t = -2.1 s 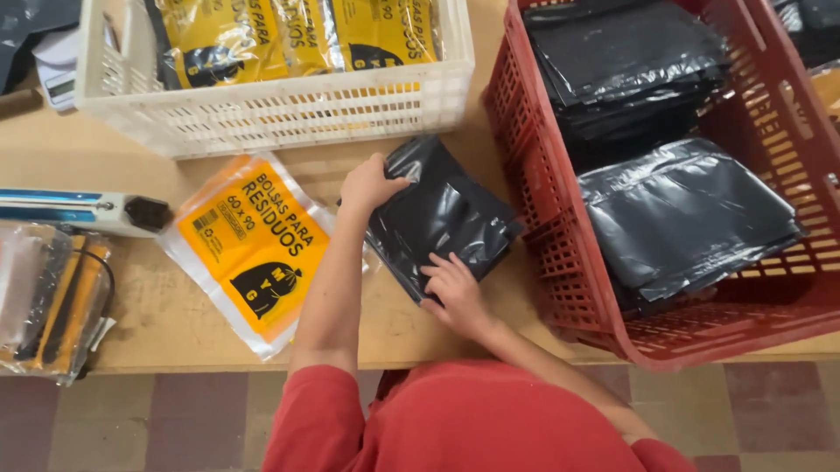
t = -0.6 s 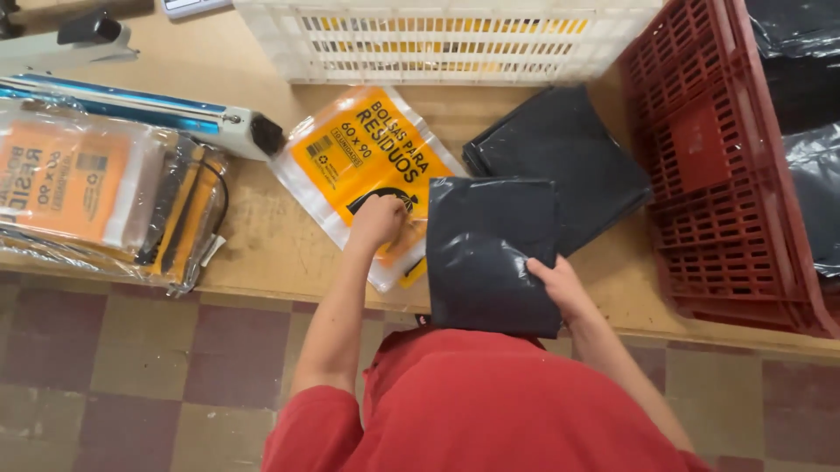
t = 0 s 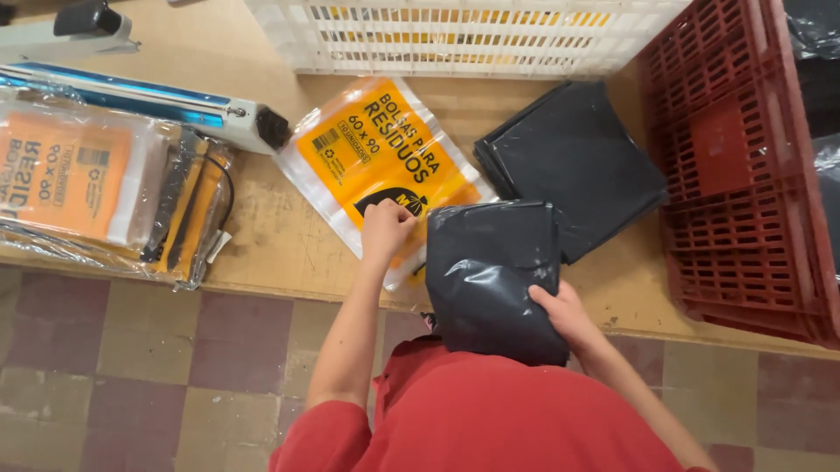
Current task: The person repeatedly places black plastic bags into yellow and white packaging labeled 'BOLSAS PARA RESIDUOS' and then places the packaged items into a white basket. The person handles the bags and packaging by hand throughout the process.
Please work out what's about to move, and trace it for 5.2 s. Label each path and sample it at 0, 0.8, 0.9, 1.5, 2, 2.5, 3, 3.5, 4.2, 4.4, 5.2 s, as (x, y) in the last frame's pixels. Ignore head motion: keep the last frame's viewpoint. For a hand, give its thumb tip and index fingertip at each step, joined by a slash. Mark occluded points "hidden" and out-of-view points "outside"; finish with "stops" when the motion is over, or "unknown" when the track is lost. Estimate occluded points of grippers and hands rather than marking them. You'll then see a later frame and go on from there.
folded black plastic bags: (496, 279) (454, 282) (452, 277) (448, 270) (476, 271) (468, 278) (434, 263) (427, 257) (418, 266) hidden hidden
yellow printed packaging bag: (381, 170) (382, 172) (382, 171) (378, 171) (384, 165) (385, 167) (381, 164) (370, 154) (440, 224) (487, 226) outside
left hand: (408, 221)/(413, 226) (436, 227)/(419, 211) (424, 219)/(420, 213) (401, 206)/(403, 204) (400, 223)/(398, 223) (403, 211)/(401, 217) (404, 210)/(405, 206) (357, 229)/(347, 214) (412, 297)/(375, 255) (384, 251)/(401, 214) (560, 81)/(532, 87)
right hand: (526, 284)/(530, 284) (475, 279)/(472, 265) (466, 277)/(460, 259) (477, 249)/(469, 230) (518, 268)/(520, 249) (504, 271)/(507, 251) (448, 228)/(448, 205) (454, 174)/(455, 177) (481, 261)/(489, 279) (516, 266)/(501, 281) (534, 212)/(539, 196)

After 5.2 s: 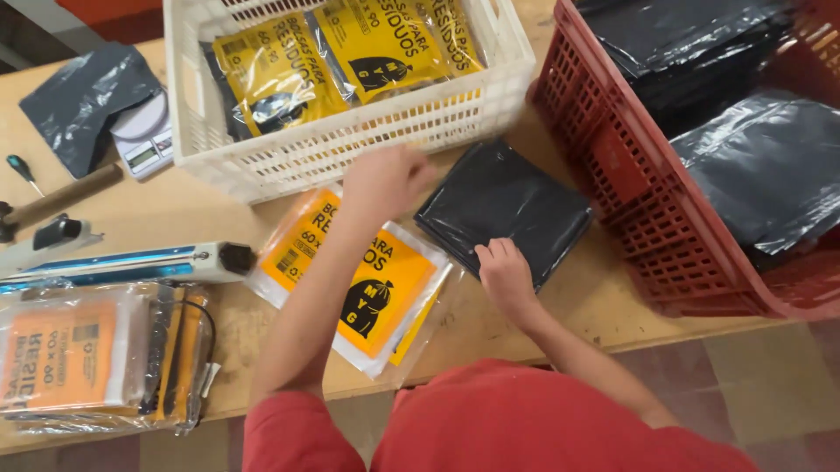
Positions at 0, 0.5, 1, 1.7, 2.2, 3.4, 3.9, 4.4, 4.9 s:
folded black plastic bags: (505, 212) (478, 261) (444, 252) (490, 271) (470, 332) (454, 344) (416, 346) (410, 333) (413, 335)
yellow printed packaging bag: (348, 278) (348, 278) (348, 278) (334, 275) (329, 273) (336, 270) (336, 268) (328, 261) (333, 261)
left hand: (431, 164)/(413, 174) (427, 251)/(423, 243) (459, 318)/(467, 316) (384, 300)/(382, 306) (376, 302)/(381, 303) (382, 300)/(379, 303) (384, 300)/(378, 294) (365, 331)/(344, 333) (387, 285)/(384, 285)
right hand: (483, 262)/(481, 247) (454, 308)/(456, 299) (506, 220)/(486, 230) (511, 268)/(513, 250) (504, 321)/(500, 311) (485, 338)/(479, 325) (414, 294)/(412, 286) (413, 244)/(419, 251) (417, 256)/(416, 259)

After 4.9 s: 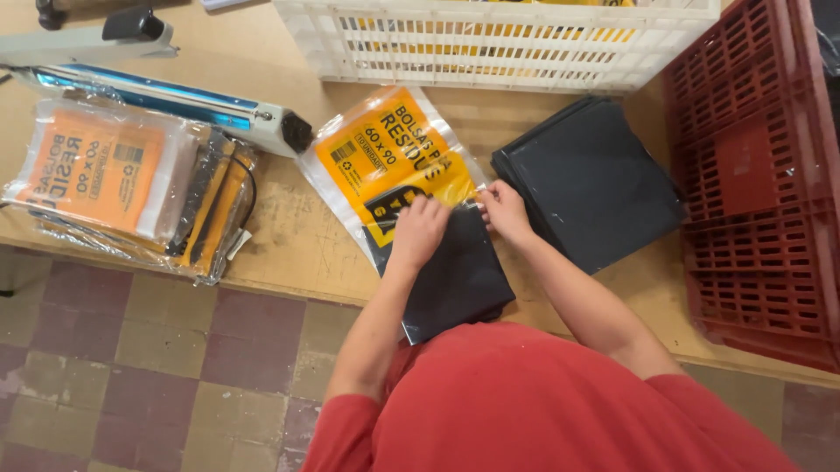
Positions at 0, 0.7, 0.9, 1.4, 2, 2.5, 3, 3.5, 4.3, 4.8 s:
folded black plastic bags: (449, 271) (453, 286) (442, 276) (476, 145) hidden hidden hidden hidden hidden hidden
yellow printed packaging bag: (394, 170) (434, 247) (442, 242) (466, 120) outside outside hidden hidden hidden hidden
folded black plastic bags: (591, 181) (591, 181) (591, 181) (591, 181) (581, 184) (507, 237) (516, 234) (507, 275) (460, 285) (474, 283)
yellow printed packaging bag: hidden (380, 151) (380, 151) (380, 151) (380, 151) (380, 151) (398, 178) (399, 183) (402, 179) (401, 174)
left hand: (444, 213)/(441, 212) (420, 339)/(407, 339) (400, 307)/(389, 293) (411, 87)/(427, 51) (493, 109)/(486, 108) (485, 207)/(480, 197) (442, 225)/(438, 207) (428, 224)/(425, 229) stops
right hand: (481, 195)/(478, 198) (516, 287)/(524, 293) (504, 267)/(508, 280) (549, 222)/(550, 213) (554, 220)/(557, 208) (498, 274)/(489, 267) (552, 226)/(555, 214) (545, 268)/(547, 265) (477, 275)/(471, 261) (505, 277)/(506, 267)

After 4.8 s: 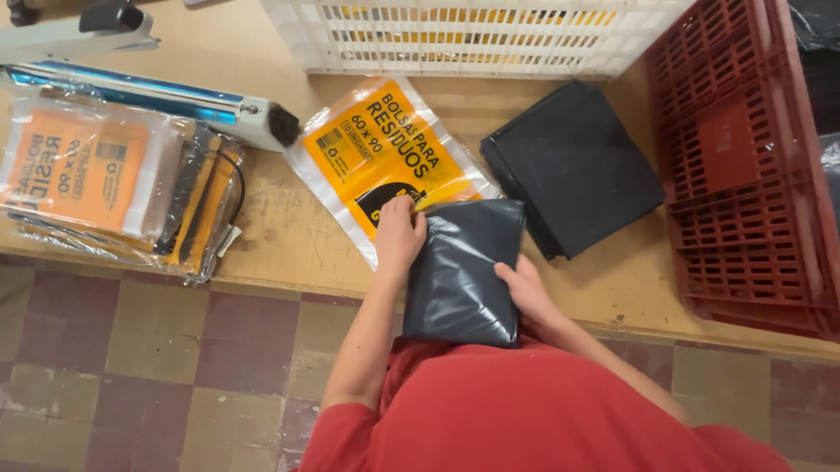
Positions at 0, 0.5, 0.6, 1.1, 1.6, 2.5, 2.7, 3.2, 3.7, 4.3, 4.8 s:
folded black plastic bags: (465, 273) (439, 264) (437, 262) (438, 275) hidden hidden hidden hidden hidden hidden hidden
yellow printed packaging bag: (387, 164) (382, 164) (378, 162) (414, 220) (523, 190) hidden hidden hidden hidden hidden hidden
folded black plastic bags: (574, 167) (574, 167) (574, 167) (574, 167) (574, 167) (576, 167) (550, 195) (506, 237) (521, 235) (512, 256) (501, 267)
left hand: (416, 215)/(415, 213) (396, 226)/(395, 218) (378, 238)/(372, 225) (395, 314)/(395, 302) (399, 253)/(417, 217) (510, 138)/(496, 136) (482, 173)/(470, 176) (447, 213)/(449, 206) (423, 231)/(413, 227) (423, 217)/(418, 206) (420, 205)/(420, 212)
right hand: (495, 263)/(495, 253) (465, 200)/(474, 199) (469, 179)/(475, 179) (492, 256)/(499, 261) (521, 253)/(512, 268) (536, 206)/(533, 197) (496, 240)/(491, 234) (538, 212)/(536, 206) (556, 232)/(559, 214) (555, 252)/(555, 229) (540, 262)/(539, 247)

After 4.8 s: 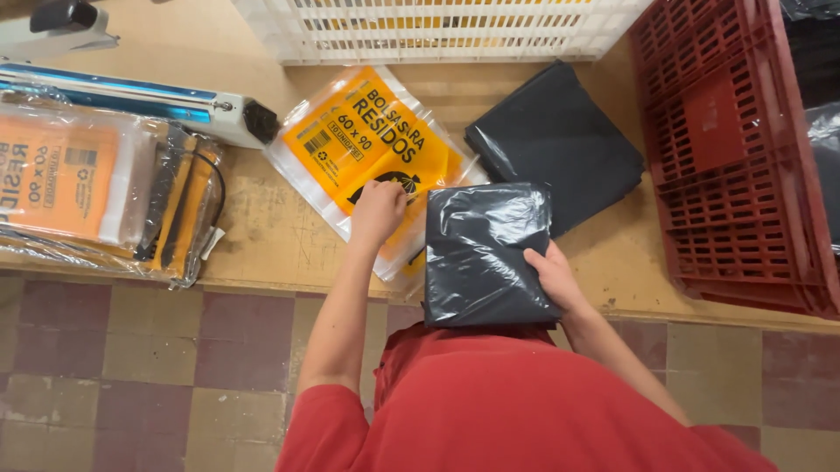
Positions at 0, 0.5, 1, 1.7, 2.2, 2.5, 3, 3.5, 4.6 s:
folded black plastic bags: (488, 256) (478, 250) (428, 261) (436, 267) (443, 233) (451, 188) hidden hidden hidden
yellow printed packaging bag: (367, 157) (367, 159) (373, 155) (411, 206) (441, 205) (461, 167) outside hidden hidden
yellow printed packaging bag: hidden hidden hidden hidden (397, 150) (397, 150) (397, 150) (421, 197) (408, 195)
left hand: (402, 197)/(403, 205) (407, 201)/(398, 194) (409, 213)/(406, 211) (394, 308)/(392, 299) (416, 276)/(377, 226) (386, 129)/(391, 120) outside (409, 202)/(401, 160) (398, 189)/(383, 190)
right hand: (526, 250)/(525, 234) (512, 247)/(511, 231) (453, 216)/(455, 207) (491, 245)/(497, 249) (497, 216)/(496, 253) (563, 175)/(542, 201) (516, 208)/(524, 173) (525, 193)/(525, 175) (533, 186)/(529, 174)

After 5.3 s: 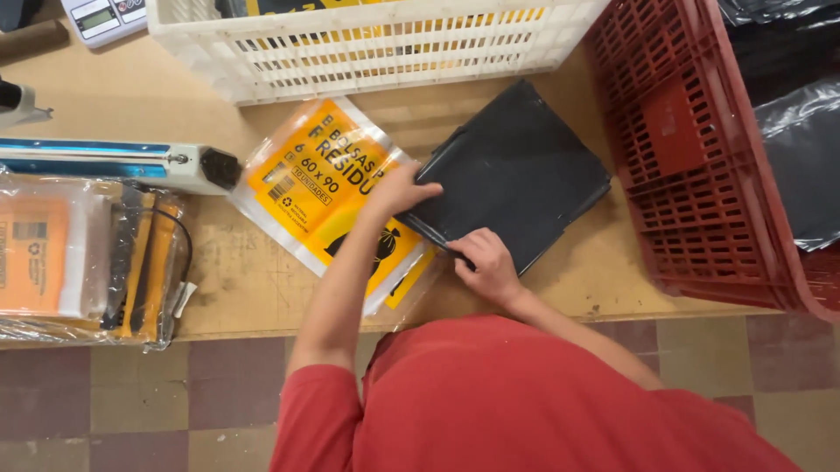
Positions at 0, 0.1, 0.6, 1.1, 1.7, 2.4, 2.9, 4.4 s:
folded black plastic bags: (501, 181) (497, 201) (488, 231) (469, 265) (458, 262) (458, 268) (455, 271) (395, 269)
yellow printed packaging bag: (335, 203) (335, 203) (334, 207) (334, 199) (339, 192) (337, 193) (334, 192) (324, 185)
left hand: (439, 182)/(422, 179) (445, 186)/(436, 173) (385, 250)/(381, 240) (374, 232)/(370, 233) (362, 219)/(363, 224) (366, 224)/(367, 227) (363, 224)/(359, 224) (318, 277)/(301, 263)
right hand: (457, 255)/(451, 245) (463, 247)/(469, 225) (530, 213)/(527, 203) (509, 252)/(508, 238) (497, 252)/(495, 238) (495, 257)/(493, 238) (493, 262)/(491, 241) (405, 192)/(409, 200)

